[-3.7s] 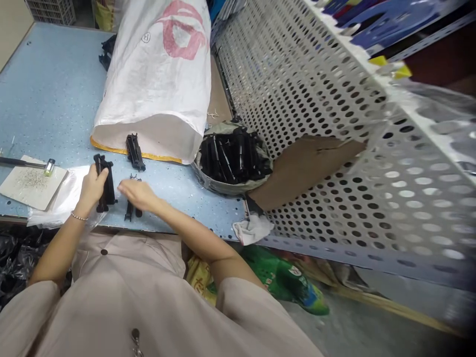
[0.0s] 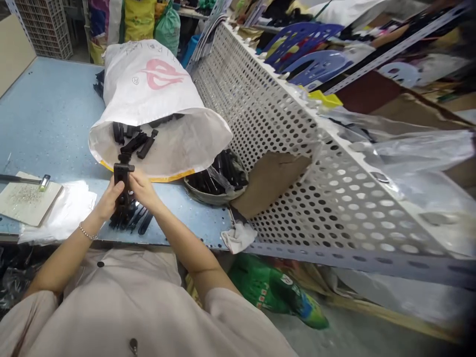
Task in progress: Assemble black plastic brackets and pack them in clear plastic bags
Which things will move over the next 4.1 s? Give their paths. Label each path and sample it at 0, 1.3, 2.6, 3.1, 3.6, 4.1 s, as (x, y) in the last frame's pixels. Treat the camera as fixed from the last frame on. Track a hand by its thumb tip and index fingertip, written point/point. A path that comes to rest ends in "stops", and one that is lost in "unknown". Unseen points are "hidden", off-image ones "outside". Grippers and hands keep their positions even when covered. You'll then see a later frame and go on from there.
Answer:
black plastic bracket: (123, 181) (117, 202) (126, 202) stops
black plastic bracket: (147, 145) (147, 145) (117, 200) (99, 259) (119, 203) (117, 204)
left hand: (122, 181)/(122, 172) (113, 190)/(115, 185) (126, 194)/(126, 191) (113, 234)/(115, 249) (84, 222)/(85, 225) (86, 212)/(86, 216)
right hand: (131, 170)/(121, 170) (139, 212)/(138, 209) (128, 192)/(126, 195) (119, 239)/(109, 228) (120, 216)/(119, 219) (117, 216)/(112, 215)

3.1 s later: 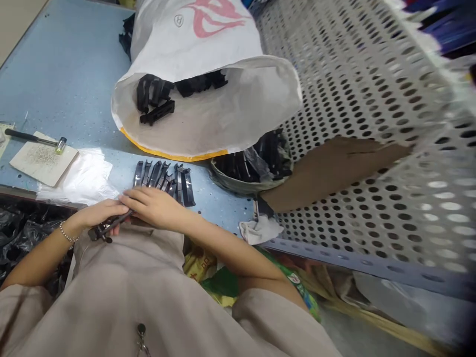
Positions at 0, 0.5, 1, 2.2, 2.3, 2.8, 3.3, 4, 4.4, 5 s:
black plastic bracket: (142, 176) (142, 176) (142, 176) (142, 176) (142, 176) (142, 176) (142, 176) (138, 179) (147, 148) (124, 162)
black plastic bracket: (110, 224) (134, 175) (133, 176) (119, 166) (123, 167) (123, 166) (115, 189) hidden hidden hidden
left hand: (127, 203)/(127, 218) (97, 189)/(98, 193) (100, 180)/(100, 183) (104, 183)/(99, 185) (106, 185)/(96, 186) (88, 184)/(96, 180) (105, 199)/(114, 178) (50, 229)/(48, 226) (126, 179)/(124, 181) (114, 176)/(109, 172)
right hand: (133, 209)/(123, 198) (136, 186)/(134, 190) (133, 186)/(126, 185) (120, 177)/(120, 180) (121, 178)/(119, 180) (126, 175)/(123, 178) (120, 192)/(120, 201) (146, 164)/(136, 164) (146, 168)/(143, 162) (124, 178)/(122, 178)

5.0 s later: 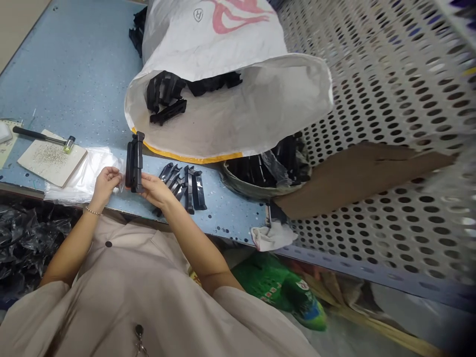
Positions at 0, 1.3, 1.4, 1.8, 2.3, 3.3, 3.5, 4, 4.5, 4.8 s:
black plastic bracket: (135, 163) (138, 186) (137, 181) (105, 193) hidden hidden hidden hidden hidden hidden
clear plastic bag: (119, 178) (122, 165) (118, 165) (104, 185) hidden hidden hidden hidden hidden hidden
clear plastic bag: hidden hidden hidden (118, 159) (115, 166) (122, 180) (124, 192) (122, 185) (139, 171) (146, 150)
left hand: (122, 177)/(117, 172) (117, 185)/(124, 167) (122, 194)/(133, 176) (106, 214)/(114, 199) (92, 216)/(94, 208) (125, 175)/(122, 174) (123, 175)/(117, 181) (119, 172)/(110, 179) (109, 177)/(118, 176) (129, 151)/(130, 156)
right hand: (134, 179)/(131, 179) (140, 195)/(138, 196) (138, 190)/(137, 191) (128, 188)/(124, 190) (121, 164)/(121, 166) (123, 182)/(121, 170) (121, 184)/(119, 176) (131, 174)/(131, 175) (160, 162)/(158, 163) (157, 165)/(149, 165)

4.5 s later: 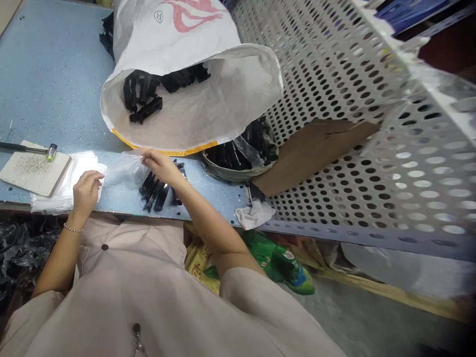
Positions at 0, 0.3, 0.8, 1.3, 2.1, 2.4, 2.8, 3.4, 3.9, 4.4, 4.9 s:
black plastic bracket: (160, 193) (160, 193) (160, 193) (160, 193) (160, 193) (160, 193) (160, 193) (153, 193) (145, 188) (78, 174) (100, 186)
black plastic bracket: (149, 185) (149, 185) (149, 185) (149, 185) (173, 139) (140, 178) (116, 170) hidden hidden hidden hidden
clear plastic bag: (123, 172) (129, 151) (130, 151) (121, 159) (130, 157) (130, 149) (117, 167) hidden hidden hidden hidden
left hand: (96, 181)/(105, 179) (112, 153)/(115, 158) (118, 156)/(119, 151) (113, 166)/(110, 163) (112, 166)/(120, 161) (114, 165)/(116, 153) (126, 202)/(134, 181) (65, 229)/(65, 227) (90, 182)/(88, 186) (89, 185)/(80, 187) (78, 186)/(81, 171)
right hand: (144, 160)/(142, 161) (141, 164)/(134, 164) (145, 145)/(142, 147) (134, 157)/(131, 144) (170, 157)/(167, 162) (142, 192)/(144, 194) (127, 185)/(129, 174) (158, 192)/(162, 176) (150, 192)/(149, 195) (94, 179)/(95, 182) (109, 195)/(110, 198)

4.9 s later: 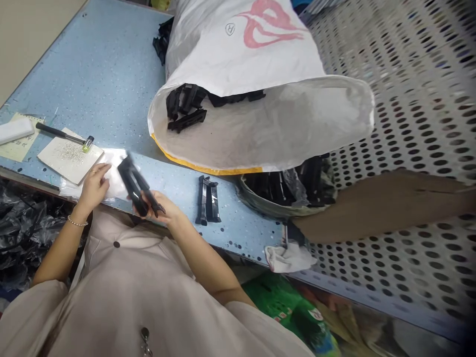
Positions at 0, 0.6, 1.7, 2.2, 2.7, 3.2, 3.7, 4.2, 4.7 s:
black plastic bracket: (208, 200) (208, 200) (207, 200) (161, 188) (158, 177) (141, 189) (121, 182) (21, 219) hidden
clear plastic bag: (114, 174) (110, 184) hidden hidden hidden hidden hidden hidden hidden
clear plastic bag: hidden hidden (127, 192) (133, 192) (130, 185) (122, 171) (119, 176) (26, 222) hidden
left hand: (105, 179)/(111, 165) (107, 191)/(112, 169) (123, 206)/(118, 206) (136, 187)/(130, 186) (123, 181)/(120, 181) (127, 196)/(139, 182) (131, 213)/(141, 198) (27, 219)/(28, 218) (64, 199)/(59, 204)
right hand: (135, 195)/(134, 198) (124, 188)/(123, 193) (207, 204)/(214, 202) (159, 196)/(154, 193) (157, 188)/(149, 189) (138, 192)/(138, 194) (130, 196)/(133, 198) (124, 200)/(124, 198) (144, 181)/(141, 180)

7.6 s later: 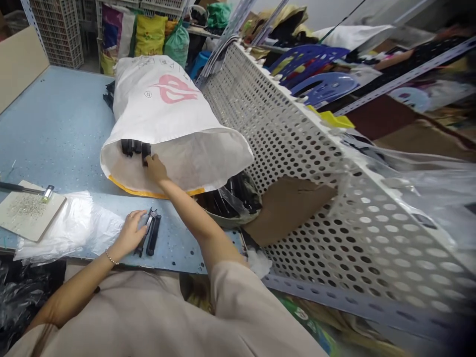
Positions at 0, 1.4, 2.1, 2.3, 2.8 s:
black plastic bracket: (147, 154) (135, 227) (139, 227) stops
black plastic bracket: (135, 147) (135, 146) (129, 204) (130, 218) (121, 215)
left hand: (144, 228)/(147, 213) (136, 220)/(129, 227) (137, 206)/(134, 199) (137, 209)/(136, 208) (122, 201)/(121, 198)
right hand: (148, 166)/(145, 160) (134, 154)/(131, 151) (142, 198)/(140, 196) (130, 194)/(133, 191) (116, 241)/(123, 231)

